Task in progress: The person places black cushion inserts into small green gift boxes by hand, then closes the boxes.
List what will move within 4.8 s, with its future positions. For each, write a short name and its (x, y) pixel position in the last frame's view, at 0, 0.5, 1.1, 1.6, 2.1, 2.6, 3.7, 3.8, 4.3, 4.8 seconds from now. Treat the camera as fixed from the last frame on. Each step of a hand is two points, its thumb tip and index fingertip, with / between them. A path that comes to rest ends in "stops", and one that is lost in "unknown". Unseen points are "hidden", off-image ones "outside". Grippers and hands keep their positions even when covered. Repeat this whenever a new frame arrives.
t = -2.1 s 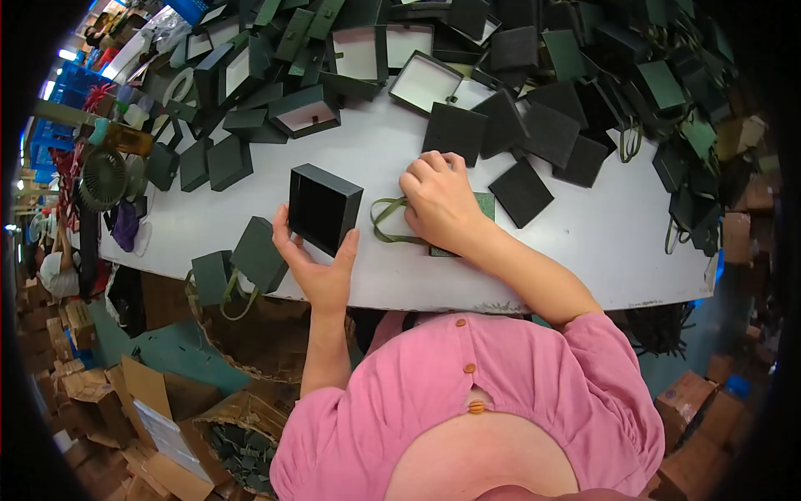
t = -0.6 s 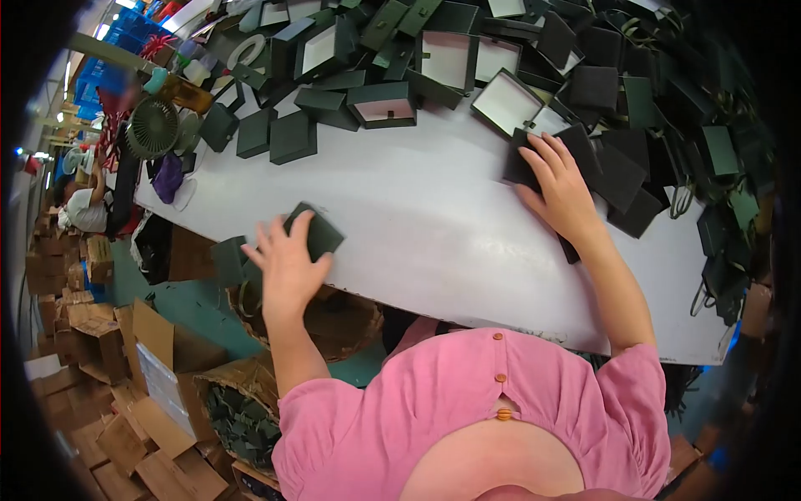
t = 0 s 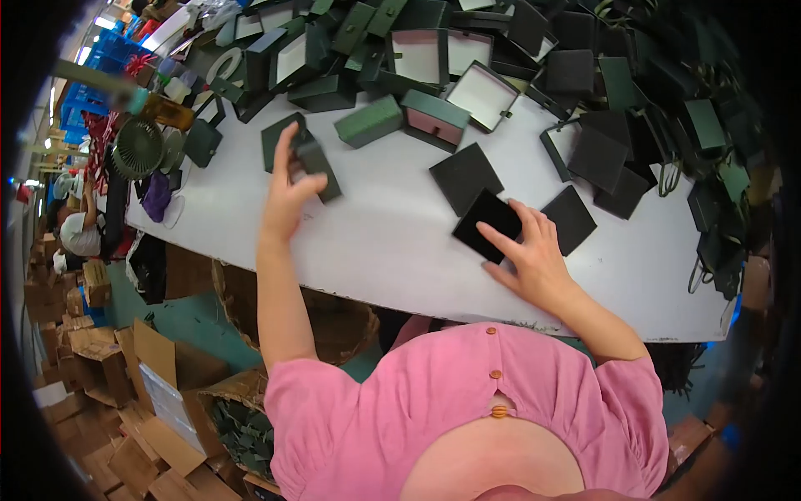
green drawer tray: (315, 169) (476, 257) (478, 253) (477, 254) (393, 232) (403, 234) (479, 272) (470, 284) hidden hidden
green drawer tray: (369, 121) (416, 166) (416, 166) (416, 166) (416, 166) (416, 166) (416, 166) (416, 166) (416, 166) (501, 245)
green drawer tray: (280, 140) (346, 142) stops
green drawer tray: (563, 148) (563, 148) (564, 141) (551, 162) stops
black cushion insert: (488, 225) (479, 255) (477, 253) (476, 253) (395, 230) (399, 232) (478, 272) (469, 284) hidden hidden
black cushion insert: (466, 178) (466, 178) (466, 178) (466, 178) (466, 178) (466, 178) (466, 178) (466, 178) (471, 189) (507, 239)
green box sleeve with ribbon handles: hidden hidden hidden hidden (506, 268) (522, 267) (548, 262) (536, 274) (360, 234) (344, 229)
left hand: (320, 182)/(294, 127) (465, 290)/(456, 211) (464, 285)/(475, 226) (466, 288)/(494, 269) (402, 264)/(385, 215) (411, 264)/(372, 214) (464, 310)/(479, 253) (458, 322)/(466, 248) (363, 250)/(335, 195) (468, 279)/(465, 196)
right hand: (491, 270)/(483, 228) (496, 288)/(468, 265) (544, 170)/(559, 149) (600, 83)/(596, 38) (495, 286)/(505, 226) (505, 231)/(502, 215) (566, 250)/(546, 239) (554, 260)/(531, 254) (478, 218)/(474, 182) (512, 218)/(515, 211)

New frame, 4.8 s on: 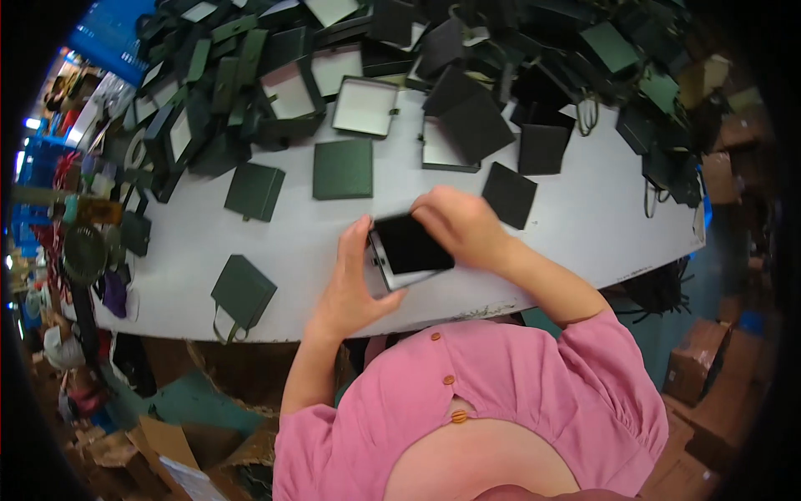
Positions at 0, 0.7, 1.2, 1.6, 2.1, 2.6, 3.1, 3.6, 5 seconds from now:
green drawer tray: (408, 252) (420, 261) (361, 267) (349, 263) (390, 287) (372, 266) hidden hidden hidden
green drawer tray: (343, 169) (343, 169) (343, 169) (343, 169) (343, 169) (343, 169) (343, 169) (350, 169) (386, 241)
black cushion insert: (414, 243) (422, 261) (361, 266) (348, 262) (388, 288) (371, 266) hidden hidden hidden
black cushion insert: (476, 128) (476, 128) (476, 128) (476, 128) (476, 128) (476, 128) (476, 128) (453, 134) (392, 242)
green box sleeve with ribbon handles: hidden hidden (492, 214) (430, 276) (445, 243) (455, 262) (402, 295) (273, 253) (273, 253)
left hand: (399, 289)/(363, 214) (419, 298)/(417, 242) (374, 295)/(355, 243) (364, 284)/(337, 240) (395, 314)/(370, 259) (379, 296)/(348, 239) (411, 331)/(374, 253) (358, 201)/(358, 137) (406, 283)/(408, 237)
right hand: (418, 218)/(419, 210) (479, 18)/(467, 6) (475, 164)/(476, 160) (445, 291)/(451, 282) (449, 282)/(455, 242) (480, 300)/(464, 273) (426, 336)/(386, 301) (461, 153)/(467, 106) (687, 159)/(705, 171)

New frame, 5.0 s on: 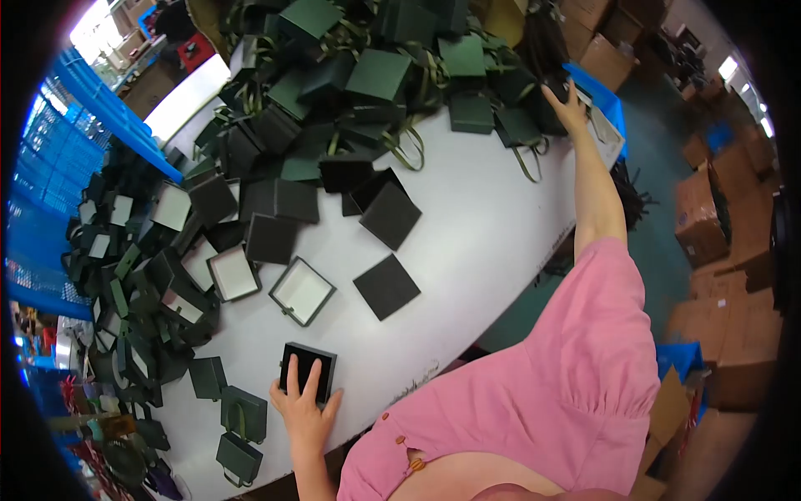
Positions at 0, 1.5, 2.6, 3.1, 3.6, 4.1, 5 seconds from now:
green drawer tray: (307, 373) (377, 342) (273, 417) (273, 415) (276, 401) (271, 408) (276, 422)
black cushion insert: (307, 374) (375, 347) (266, 429) (266, 425) (267, 421) (267, 417) (271, 427)
green box sleeve with ribbon handles: (547, 110) (358, 248) (333, 377) (315, 393) (314, 393) (337, 379) (316, 385)
left hand: (338, 396)/(316, 364) (397, 371)/(357, 315) (300, 431)/(247, 420) (277, 434)/(256, 406) (295, 418)/(258, 407) (302, 413)/(242, 414) (308, 430)/(242, 414)
right hand: (542, 89)/(570, 80) (394, 249)/(335, 239) (342, 374)/(320, 353) (298, 382)/(287, 384) (300, 386)/(290, 387) (377, 385)/(340, 385) (359, 391)/(315, 398)

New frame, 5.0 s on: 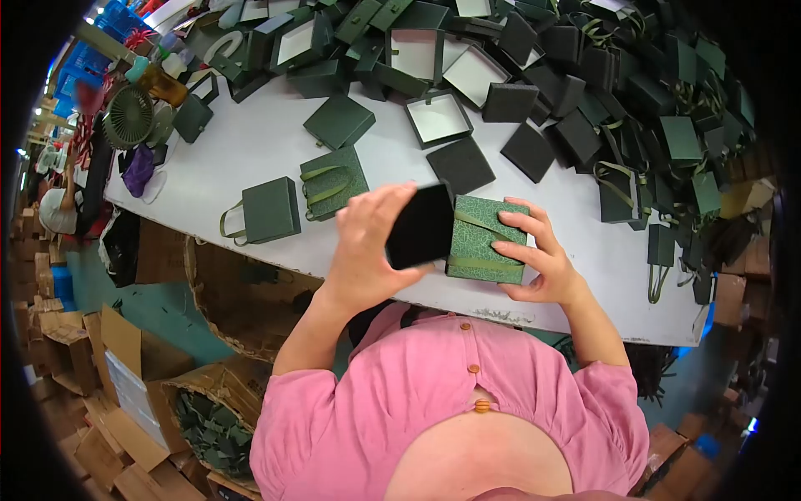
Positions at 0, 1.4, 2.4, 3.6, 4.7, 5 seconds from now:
green drawer tray: (339, 121) (343, 120) (461, 235) (452, 211) (461, 220) (442, 240)
black cushion insert: (461, 165) (491, 205) (462, 234) (449, 209) (459, 220) hidden
green box sleeve with ribbon handles: (617, 194) (617, 194) (617, 194) (560, 211) (527, 238) (479, 247)
left hand: (419, 263)/(409, 184) (352, 147)/(335, 104) (446, 265)/(458, 202) (441, 248)/(430, 180) (454, 265)/(453, 196) (463, 306)/(451, 190)
right hand: (503, 280)/(493, 249) (514, 191)/(513, 167) (460, 265)/(447, 217) (557, 248)/(554, 201) (519, 281)/(516, 232) (477, 296)/(471, 240)

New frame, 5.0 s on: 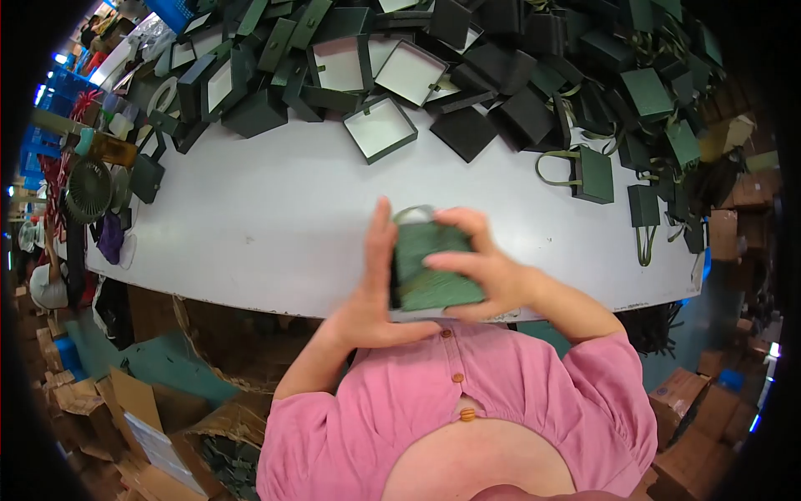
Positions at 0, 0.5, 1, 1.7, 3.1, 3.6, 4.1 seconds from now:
green drawer tray: (379, 129) (379, 129) (387, 202) (437, 235) (387, 229) (341, 216) (386, 219)
black cushion insert: (464, 133) (441, 135) (468, 153) (442, 233) (389, 228) (341, 216) (386, 218)
green box sleeve with ribbon handles: (437, 264) (270, 222) stops
green box sleeve with ribbon handles: (593, 175) (593, 175) (593, 175) (593, 174) (436, 250) (432, 226) (463, 233)
left hand: (434, 326)/(393, 214) (322, 196)/(328, 156) (386, 241)/(387, 222) (431, 268)/(446, 225) (398, 260)/(376, 208) (354, 247)/(325, 196) (390, 257)/(381, 200)
right hand: (448, 311)/(426, 261) (467, 162)/(465, 138) (489, 179)/(494, 170) (577, 193)/(589, 143) (425, 227)/(431, 219) (437, 266)/(441, 249) (471, 273)/(482, 256)

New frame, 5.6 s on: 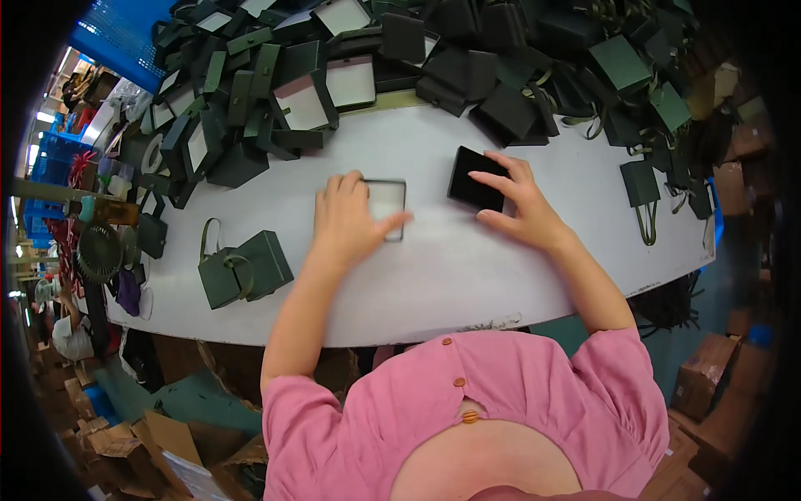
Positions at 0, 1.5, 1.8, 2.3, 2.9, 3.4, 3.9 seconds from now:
green drawer tray: (379, 209) (410, 252) (340, 244) (322, 251) (377, 250) (381, 276) (320, 270)
black cushion insert: (479, 179) (414, 248) (341, 242) (321, 248) (377, 249) (382, 276) (320, 268)
green box sleeve with ribbon handles: hidden (586, 90) (453, 266) (450, 261) (451, 270) (456, 266) (471, 282)
left hand: (398, 217)/(364, 194) (419, 281)/(399, 238) (354, 270)/(320, 227) (339, 274)/(296, 236) (385, 280)/(363, 231) (386, 313)/(370, 251) (410, 291)/(405, 259)
right hand: (480, 219)/(470, 179) (584, 114)/(599, 63) (475, 297)/(440, 247) (410, 252)/(393, 241) (472, 305)/(467, 295) (479, 301)/(474, 294) (489, 313)/(490, 314)

